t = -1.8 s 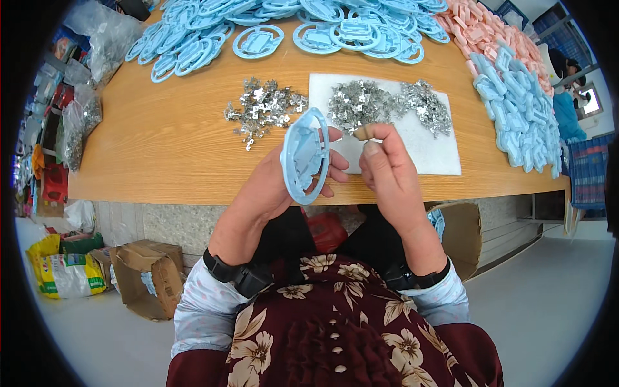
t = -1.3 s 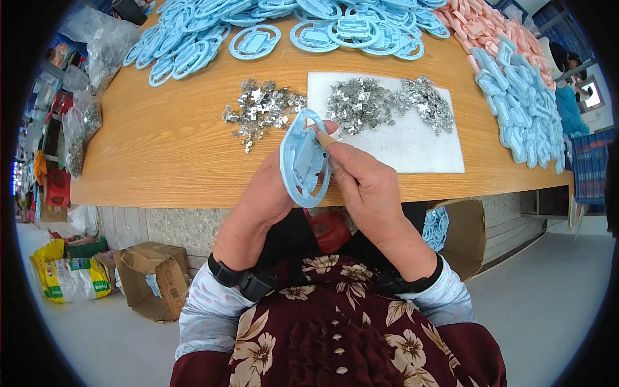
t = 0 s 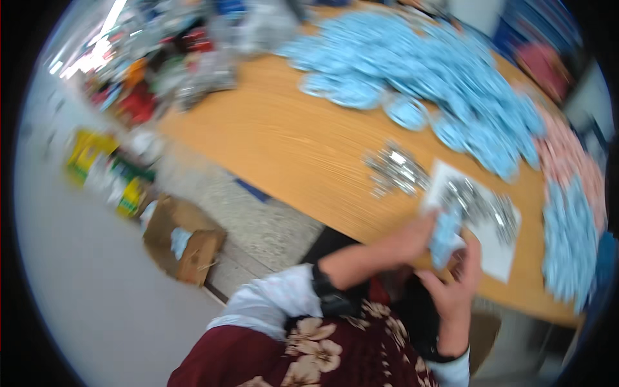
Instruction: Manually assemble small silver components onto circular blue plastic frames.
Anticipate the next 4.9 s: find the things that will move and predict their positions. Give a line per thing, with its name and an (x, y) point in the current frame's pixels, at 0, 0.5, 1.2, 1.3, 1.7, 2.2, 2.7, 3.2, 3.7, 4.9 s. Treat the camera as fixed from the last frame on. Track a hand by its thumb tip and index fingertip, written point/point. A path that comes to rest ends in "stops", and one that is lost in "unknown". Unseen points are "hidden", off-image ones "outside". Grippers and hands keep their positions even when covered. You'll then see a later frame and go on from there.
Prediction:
round blue plastic frame: (445, 237) (454, 228) (452, 236) (453, 236) (451, 219) (439, 260) (428, 246) (425, 237) (434, 241) (478, 298)
thin dark metal pick tool: hidden hidden hidden hidden hidden hidden (480, 238) (472, 243) (482, 244) (516, 302)
left hand: (439, 230)/(444, 213) (434, 225)/(448, 200) (433, 231)/(449, 203) (434, 231)/(449, 203) (430, 221)/(437, 196) (439, 243)/(446, 229) (422, 223)/(430, 219) (416, 215)/(427, 210) (425, 220)/(434, 215) (423, 246)/(440, 250)
right hand: (418, 271)/(458, 232) (440, 252)/(468, 214) (435, 260)/(471, 220) (435, 260)/(471, 220) (462, 246)/(473, 229) (464, 247)/(465, 245) (462, 241)/(459, 237) (455, 242)/(451, 238) (461, 243)/(455, 242) (501, 303)/(500, 297)

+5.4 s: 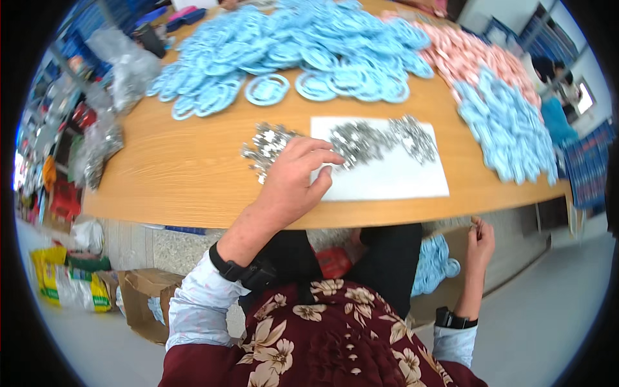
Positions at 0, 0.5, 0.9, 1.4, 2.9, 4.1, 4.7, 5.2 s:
round blue plastic frame: (267, 90) (265, 87) (302, 109) (339, 206) (330, 201) (339, 178) (339, 173) (332, 184)
thin dark metal pick tool: (448, 197) (420, 187) hidden hidden hidden (394, 170) (395, 170) (386, 184)
small silver metal contact: hidden hidden hidden hidden (346, 169) (364, 182) (366, 179) (357, 175)
left hand: (321, 170)/(332, 160) (260, 98)/(265, 91) (282, 111)/(285, 108) (326, 182)/(337, 181) (326, 170)/(332, 173) (317, 163)/(325, 154) (315, 156)/(328, 154) (323, 158)/(328, 162)
right hand: (474, 228)/(476, 219) (411, 181)/(407, 164) (399, 186)/(397, 171) (375, 189)/(373, 191) (353, 174)/(355, 172) (371, 183)/(365, 179) (371, 182)/(364, 181) (363, 180)/(364, 176)

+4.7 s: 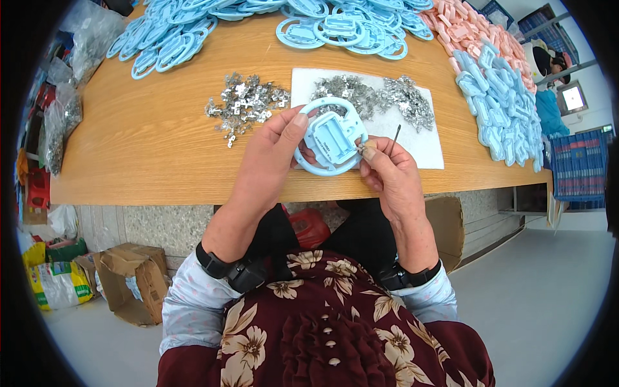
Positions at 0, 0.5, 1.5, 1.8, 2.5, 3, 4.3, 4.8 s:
round blue plastic frame: (329, 137) (318, 149) (329, 139) (333, 148) (330, 149) (332, 149) (316, 162) (336, 173)
thin dark metal pick tool: (395, 139) (383, 155) (386, 142) (395, 143) hidden hidden (381, 133) (383, 134)
small silver metal contact: (360, 146) (350, 140) (356, 158) (365, 154) (348, 136) hidden hidden hidden
left hand: (302, 115)/(316, 113) (309, 117)/(314, 122) (300, 113)/(308, 106) (335, 143)/(332, 128) (334, 140)/(331, 125) (333, 139)/(330, 124) (320, 142)/(337, 153) (327, 156)/(334, 134)
right hand: (366, 151)/(357, 148) (357, 147)/(358, 143) (360, 159)/(358, 159) (372, 153)/(372, 147) (356, 144)/(356, 136) (364, 154)/(360, 128) (335, 151)/(340, 141) (351, 150)/(337, 148)

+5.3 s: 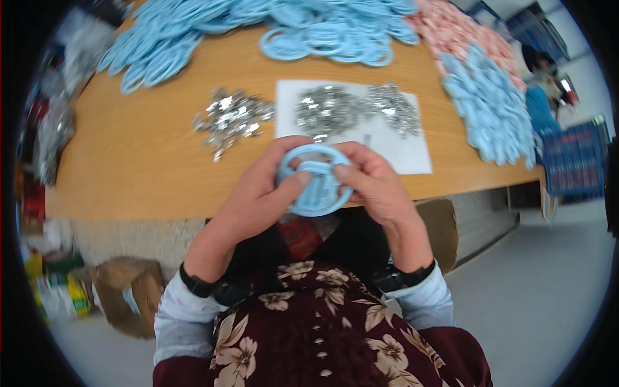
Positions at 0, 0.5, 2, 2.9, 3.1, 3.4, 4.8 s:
round blue plastic frame: (315, 180) (285, 188) (284, 182) (280, 183) (279, 183) (284, 181) (289, 178)
small silver metal contact: hidden hidden hidden (393, 122) (377, 129) (309, 159) hidden
left hand: (306, 174)/(308, 149) (281, 172)/(285, 153) (271, 160)/(283, 151) (264, 160)/(277, 152) (258, 157)/(272, 146) (262, 153)/(275, 142) (265, 149)/(277, 141)
right hand: (332, 167)/(323, 156) (316, 135)/(316, 126) (334, 147)/(333, 137) (395, 125)/(396, 127) (380, 128)/(380, 130) (318, 160)/(320, 157) (308, 177)/(311, 167)

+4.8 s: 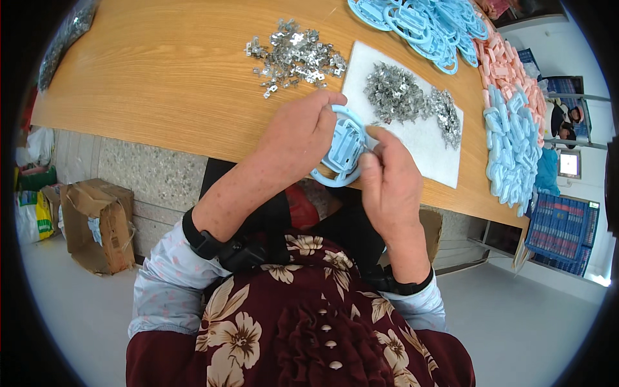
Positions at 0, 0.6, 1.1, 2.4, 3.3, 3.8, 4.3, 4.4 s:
round blue plastic frame: (339, 146) (339, 146) (337, 149) (345, 152) (367, 164) (326, 146) (326, 162) (328, 162)
thin dark metal pick tool: hidden hidden hidden (410, 142) (419, 162) hidden hidden hidden
left hand: (328, 105)/(337, 102) (326, 105)/(337, 102) (326, 111)/(335, 106) (362, 142)/(382, 150) (363, 156)/(372, 127) (331, 123)/(332, 116) (340, 140)/(342, 135) (340, 143)/(342, 137)
right hand: (363, 153)/(369, 144) (377, 148)/(371, 134) (377, 149)/(372, 141) (369, 152)/(367, 125) (382, 169)/(375, 157) (406, 106)/(384, 125) (330, 92)/(335, 82) (325, 95)/(334, 88)

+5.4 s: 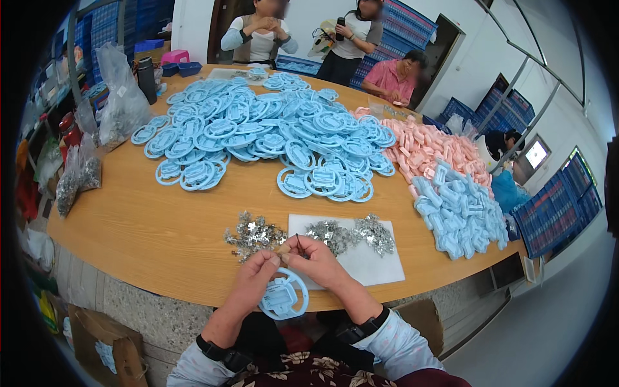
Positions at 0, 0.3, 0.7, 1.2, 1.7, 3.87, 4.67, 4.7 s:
round blue plastic frame: (282, 294) (268, 296) (273, 298) (292, 287) (290, 281) (294, 285) stops
thin dark metal pick tool: (299, 244) (299, 253) (316, 269) (335, 285) (330, 268) (342, 270) stops
small silver metal contact: (280, 255) (284, 269) (294, 279) (310, 295) (307, 280) (316, 282) stops
left hand: (276, 260)/(281, 263) (281, 273)/(277, 272) (287, 281)/(284, 275) (281, 278)/(280, 264) (285, 268)/(287, 262) (292, 284)/(287, 264) stops
right hand: (283, 259)/(282, 255) (291, 270)/(293, 267) (304, 281)/(304, 278) (317, 298)/(314, 295) (311, 282)/(309, 281) (320, 284)/(315, 278) stops

